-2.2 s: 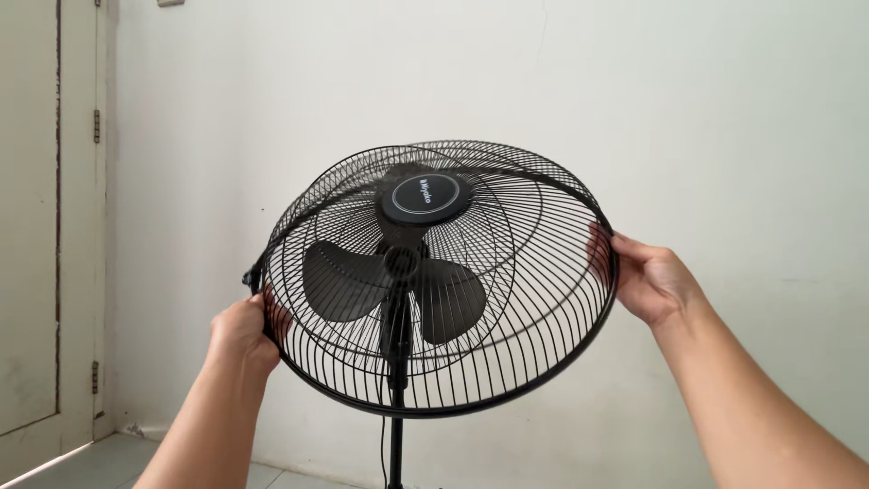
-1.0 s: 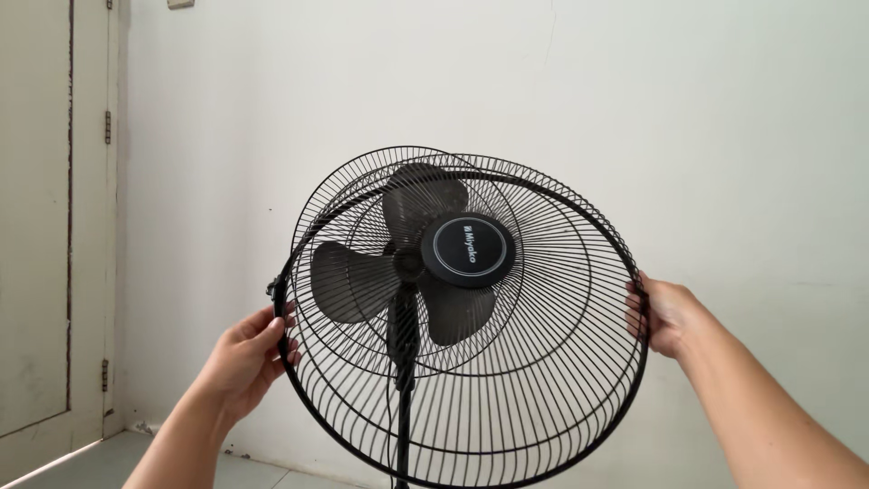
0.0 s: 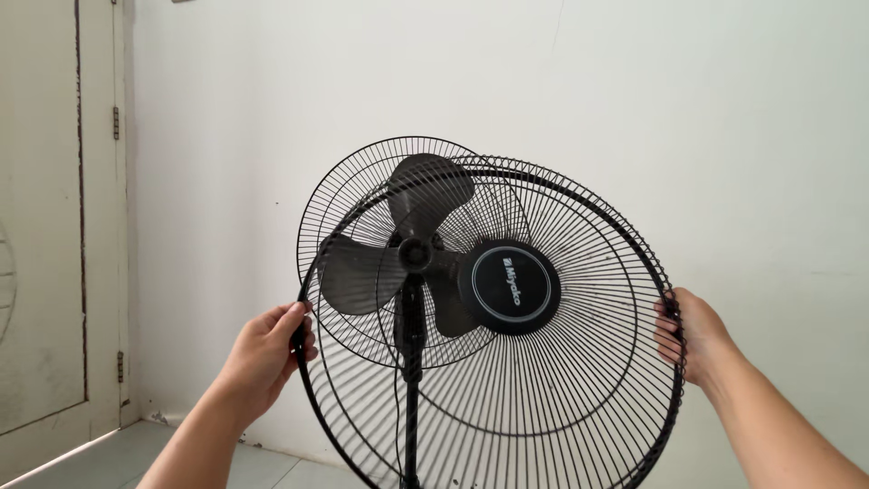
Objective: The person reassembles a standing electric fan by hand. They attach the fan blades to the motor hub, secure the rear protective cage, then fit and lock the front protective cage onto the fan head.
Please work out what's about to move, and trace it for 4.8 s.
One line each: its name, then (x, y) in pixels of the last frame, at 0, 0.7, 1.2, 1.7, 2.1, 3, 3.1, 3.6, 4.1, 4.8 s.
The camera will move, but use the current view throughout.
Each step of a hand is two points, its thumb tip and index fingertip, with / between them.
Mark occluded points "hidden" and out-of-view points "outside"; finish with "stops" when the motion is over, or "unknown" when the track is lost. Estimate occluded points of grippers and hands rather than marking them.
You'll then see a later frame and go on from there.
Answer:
black wire front fan cage with Miyako badge: (511, 287) (517, 403) (515, 402) (527, 453) (520, 447) (520, 463) (522, 469) (516, 470) outside outside
left hand: (299, 306)/(314, 316) (303, 316)/(317, 322) (304, 281)/(324, 287) (341, 281)/(356, 297) (344, 273)/(356, 284) (363, 269)/(365, 291) (387, 274)/(379, 287) (420, 303)/(390, 297) (436, 275)/(425, 296) (440, 301)/(431, 313)
right hand: (668, 293)/(664, 310) (649, 283)/(648, 314) (644, 249)/(642, 279) (621, 250)/(627, 280) (622, 238)/(622, 269) (603, 235)/(621, 271) (600, 239)/(611, 272) (576, 248)/(600, 277) (547, 268)/(568, 291) (519, 290)/(546, 307)

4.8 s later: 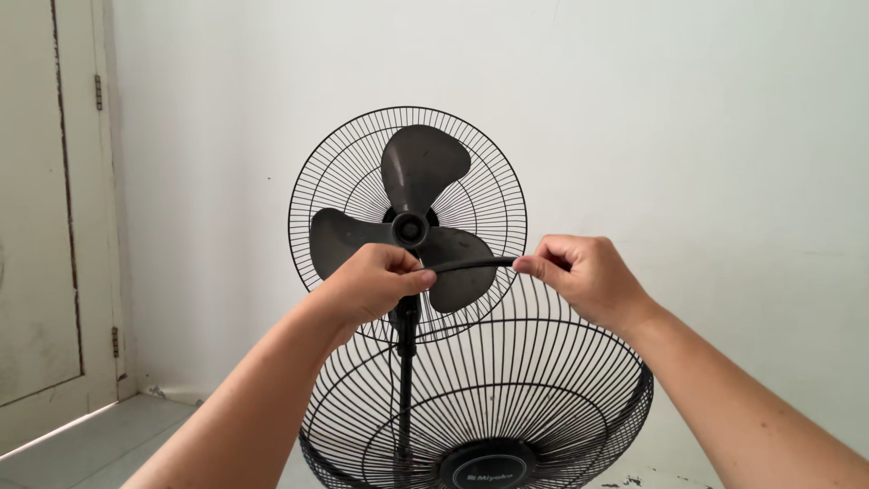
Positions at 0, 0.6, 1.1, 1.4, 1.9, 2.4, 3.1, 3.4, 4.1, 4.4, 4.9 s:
black wire front fan cage with Miyako badge: (489, 466) (482, 468) (478, 471) (476, 475) (406, 475) (435, 462) (507, 455) (461, 445) (479, 423) (469, 413) (466, 406)
left hand: (434, 275)/(425, 288) (418, 306)/(403, 315) (408, 299)/(402, 308) (417, 299)/(402, 325) (408, 285)/(398, 285) (478, 298)/(479, 274) (469, 332)/(448, 348) (464, 305)/(466, 325) (481, 242)/(495, 258) (446, 249)/(435, 242) (420, 270)/(417, 259)
right hand: (514, 264)/(541, 282) (499, 290)/(528, 306) (492, 286)/(525, 307) (486, 291)/(531, 315) (469, 294)/(499, 310) (464, 308)/(461, 312) (470, 308)/(499, 347) (457, 299)/(462, 305) (530, 264)/(519, 261) (523, 244)/(518, 242) (506, 259)/(509, 251)

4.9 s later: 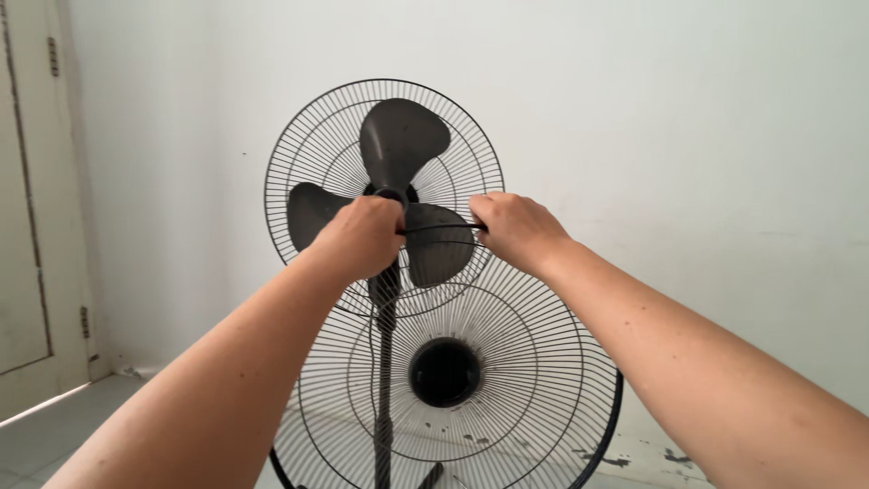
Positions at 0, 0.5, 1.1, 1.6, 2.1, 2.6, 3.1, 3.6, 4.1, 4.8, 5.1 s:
black wire front fan cage with Miyako badge: (444, 372) (436, 367) (413, 343) (404, 315) (395, 322) (417, 333) (419, 328) (431, 330) (406, 332) (430, 365) (426, 340)
left hand: (400, 243)/(397, 232) (390, 250)/(379, 239) (384, 228)/(377, 222) (351, 206)/(337, 206) (327, 220)/(308, 215) (330, 240)/(305, 241) (317, 236)/(288, 239) (320, 237)/(286, 238) (344, 212)/(315, 204) (353, 232)/(337, 223) (365, 226)/(347, 220)
right hand: (484, 232)/(487, 225) (464, 236)/(477, 226) (459, 229)/(475, 222) (482, 204)/(510, 199) (474, 204)/(489, 197) (461, 205)/(492, 204) (464, 196)/(489, 197) (505, 198)/(545, 205) (509, 261)/(522, 229) (478, 219)/(496, 216) (484, 223)/(500, 220)

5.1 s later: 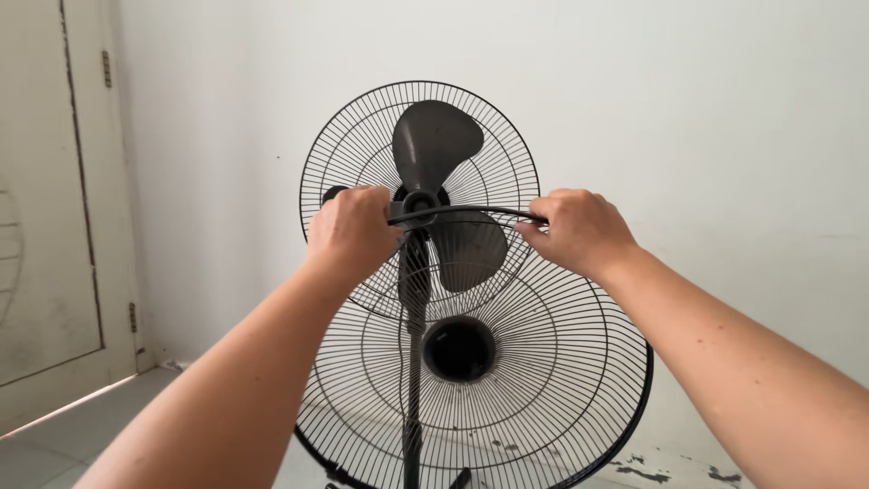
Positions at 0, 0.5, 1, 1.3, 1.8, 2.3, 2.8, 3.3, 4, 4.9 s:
black wire front fan cage with Miyako badge: (459, 349) (461, 362) (485, 361) (470, 353) (457, 365) (468, 375) (455, 371) (455, 407) (453, 384) (451, 371)
left hand: (397, 231)/(380, 225) (441, 227)/(420, 214) (389, 252)/(364, 250) (399, 239)/(372, 235) (449, 242)/(429, 228) (379, 255)/(350, 249) (391, 243)/(366, 230) (414, 241)/(384, 232) (438, 239)/(407, 227) (366, 244)/(330, 242)
right hand: (520, 228)/(537, 225) (494, 224)/(510, 215) (548, 227)/(574, 228) (557, 236)/(576, 245) (478, 243)/(499, 235) (525, 233)/(547, 239) (540, 244)/(563, 253) (510, 243)/(553, 246) (493, 237)/(527, 235) (526, 233)/(545, 243)

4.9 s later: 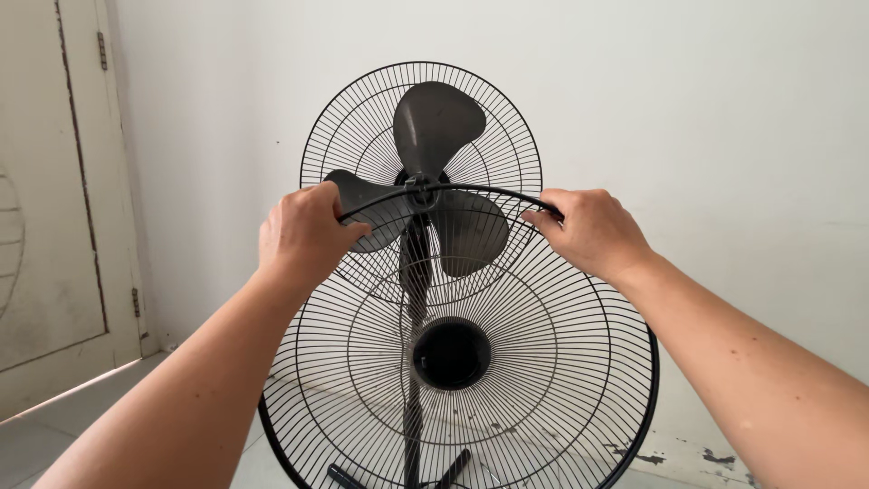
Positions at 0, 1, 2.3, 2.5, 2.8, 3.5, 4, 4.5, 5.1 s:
black wire front fan cage with Miyako badge: (451, 353) (461, 332) (466, 311) (467, 310) (466, 305) (448, 179) (435, 165) (419, 152) (455, 310)
left hand: (367, 227)/(330, 225) (331, 244)/(296, 248) (325, 212)/(287, 221) (328, 212)/(290, 221) (328, 206)/(290, 217) (258, 198)/(251, 234) (249, 233)/(229, 238) (256, 102)/(266, 129) (249, 104)/(218, 190)
right hand: (527, 216)/(546, 226) (569, 204)/(596, 219) (608, 194)/(659, 227) (614, 197)/(665, 232) (617, 198)/(670, 231) (617, 233)/(611, 227) (646, 163)/(652, 95) (623, 154)/(607, 149) (610, 139)/(595, 153)

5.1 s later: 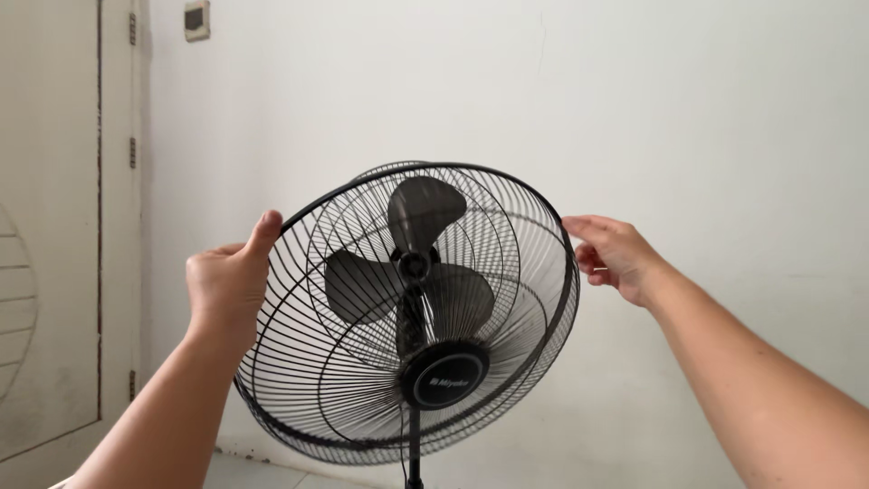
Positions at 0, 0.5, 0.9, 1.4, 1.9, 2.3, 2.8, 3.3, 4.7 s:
black wire front fan cage with Miyako badge: (445, 374) (458, 353) (449, 318) (426, 291) (426, 295) stops
left hand: (276, 212)/(247, 279) (264, 254)/(266, 295) (299, 250)/(301, 263) (293, 228)/(294, 238) (300, 228)/(301, 238) (302, 232)/(303, 243) (305, 231)/(304, 241) (307, 227)/(306, 234) (315, 218)/(315, 225)
right hand: (566, 220)/(558, 231) (589, 242)/(577, 261) (564, 227)/(556, 241) (535, 212)/(530, 223) (538, 222)/(532, 232) (534, 224)/(529, 235) (532, 226)/(527, 239) stops

